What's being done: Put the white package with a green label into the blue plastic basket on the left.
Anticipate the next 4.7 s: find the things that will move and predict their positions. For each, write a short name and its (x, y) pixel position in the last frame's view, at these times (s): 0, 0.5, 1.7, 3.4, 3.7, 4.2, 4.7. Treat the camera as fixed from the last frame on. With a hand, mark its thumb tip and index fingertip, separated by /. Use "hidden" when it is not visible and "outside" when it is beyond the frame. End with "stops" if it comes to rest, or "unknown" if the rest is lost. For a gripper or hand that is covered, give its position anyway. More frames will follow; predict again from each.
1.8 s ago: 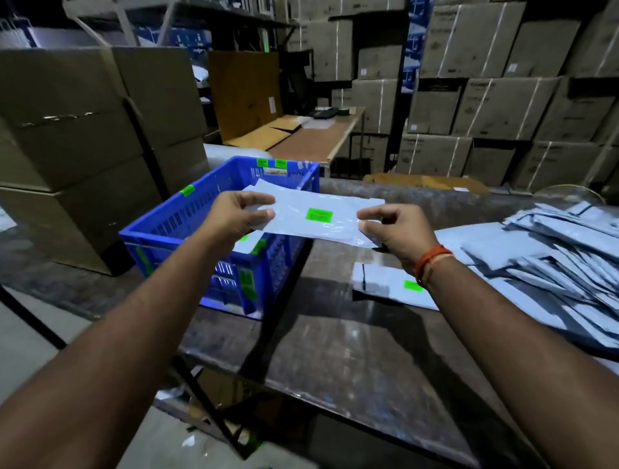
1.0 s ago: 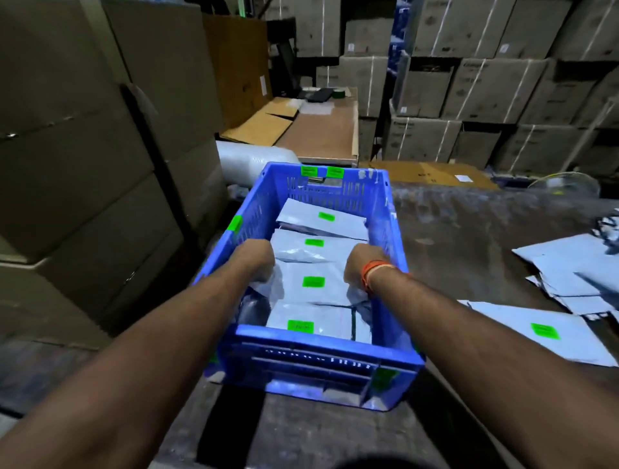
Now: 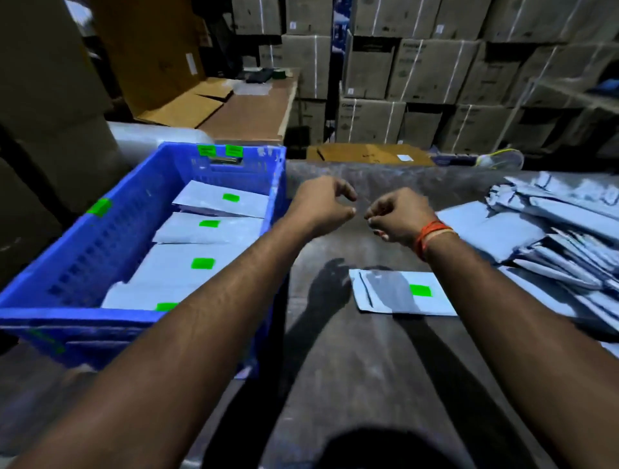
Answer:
white package with green label: (410, 292) (420, 292) (419, 337) (358, 232) (233, 194) (189, 245) (195, 261)
left hand: (354, 208)/(355, 197) (380, 295)/(384, 287) (409, 340)/(400, 313) (280, 224)/(286, 213) (161, 194)/(172, 185) (144, 236)/(155, 235) (157, 260)/(155, 254)
right hand: (375, 223)/(369, 223) (456, 303)/(451, 292) (435, 344)/(429, 316) (406, 233)/(400, 227) (290, 194)/(285, 188) (228, 228)/(239, 223) (238, 242)/(244, 237)

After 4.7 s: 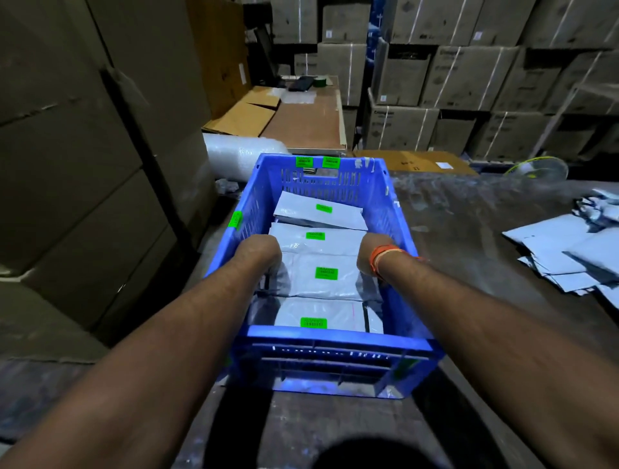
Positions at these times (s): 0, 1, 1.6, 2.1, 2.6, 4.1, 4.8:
white package with green label: (322, 275) (347, 281) stops
left hand: (277, 273)/(270, 266) (612, 300)/(604, 283) outside (604, 323)/(578, 303) (533, 315)/(488, 296) (529, 318)/(504, 312) (558, 336)/(549, 333)
right hand: (362, 256)/(361, 251) outside outside outside outside (596, 445)/(579, 434) (614, 394)/outside

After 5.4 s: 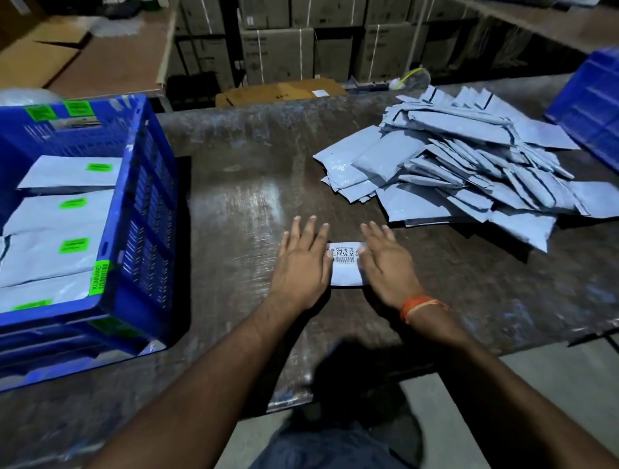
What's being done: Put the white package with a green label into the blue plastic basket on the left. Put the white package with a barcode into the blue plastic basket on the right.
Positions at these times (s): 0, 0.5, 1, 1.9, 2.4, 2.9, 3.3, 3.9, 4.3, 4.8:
white package with barcode: (345, 264) (343, 266) (348, 264) outside outside outside outside (610, 114) outside outside
left hand: (327, 250)/(324, 225) (319, 265)/(320, 240) (325, 256)/(308, 245) outside outside outside outside outside/(609, 101) outside outside
right hand: (365, 248)/(364, 226) (372, 263)/(374, 239) (380, 265)/(386, 246) outside outside outside outside outside outside outside

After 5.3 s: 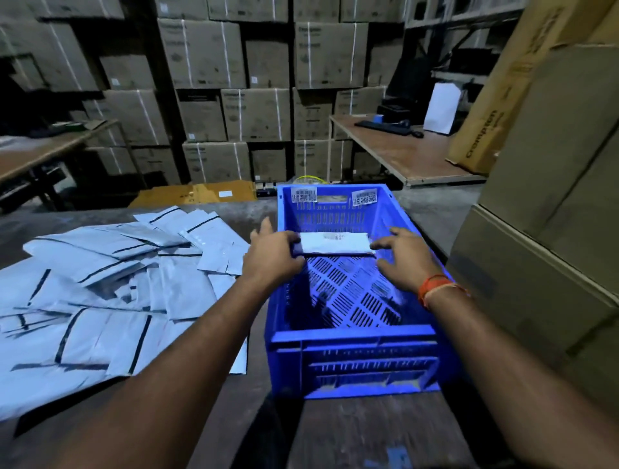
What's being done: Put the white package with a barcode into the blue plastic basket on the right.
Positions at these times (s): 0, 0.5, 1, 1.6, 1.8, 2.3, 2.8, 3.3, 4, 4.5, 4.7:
white package with barcode: (160, 343) (160, 343) (160, 343) (160, 343) (160, 343) (90, 387) (10, 399) outside outside outside outside
left hand: (301, 258)/(299, 241) (278, 297)/(298, 273) (289, 300)/(304, 274) (192, 333)/(189, 315) (145, 357)/(146, 338) (126, 375)/(128, 363) (97, 371)/(96, 356) (105, 437)/(105, 412) (128, 434)/(122, 401) (122, 435)/(127, 392) (138, 427)/(141, 390)
right hand: (379, 263)/(372, 246) (446, 296)/(429, 274) (444, 284)/(428, 266) (220, 336)/(204, 319) (170, 366)/(165, 341) (188, 381)/(183, 348) (155, 360)/(155, 336) (196, 405)/(210, 393) (182, 425)/(195, 395) (175, 429)/(187, 397) (172, 422)/(179, 388)

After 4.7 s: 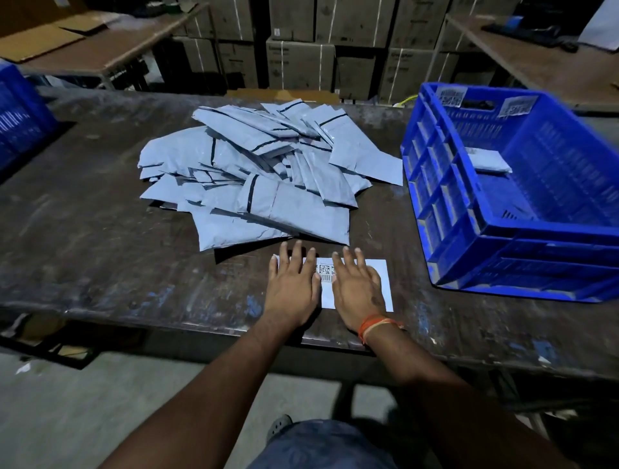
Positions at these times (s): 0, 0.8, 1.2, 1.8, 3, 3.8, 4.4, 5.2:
white package with barcode: (329, 283) (334, 283) (334, 284) (336, 246) (529, 144) (487, 180) (499, 187) (499, 187)
left hand: (315, 272)/(311, 247) (288, 275)/(284, 253) (298, 285)/(290, 262) (287, 242)/(290, 228) (476, 136)/(482, 136) (453, 171)/(444, 163) (479, 117)/(479, 113) (300, 200)/(302, 187)
right hand: (337, 276)/(337, 254) (376, 282)/(385, 258) (367, 293)/(375, 265) (379, 252)/(375, 235) (561, 143)/(556, 145) (514, 180)/(514, 179) (513, 127)/(509, 131) (316, 208)/(316, 193)

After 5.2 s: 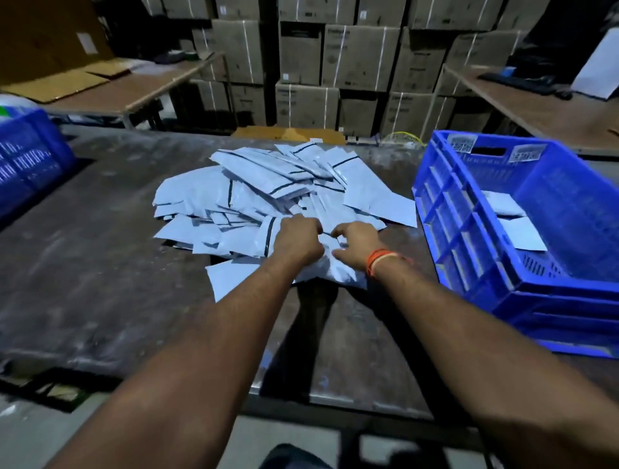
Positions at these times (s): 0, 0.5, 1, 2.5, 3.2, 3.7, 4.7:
white package with barcode: (324, 256) (315, 252) (361, 263) (358, 316) (387, 339) (368, 339) (368, 339)
left hand: (319, 245)/(320, 232) (293, 273)/(295, 245) (323, 242)/(314, 227) (349, 262)/(353, 245) (367, 316)/(378, 305) (354, 329)/(351, 304) (327, 335)/(326, 309)
right hand: (335, 253)/(334, 237) (357, 271)/(346, 263) (400, 239)/(400, 225) (358, 354)/(355, 357) (409, 333)/(409, 320) (372, 333)/(372, 308) (413, 342)/(415, 315)

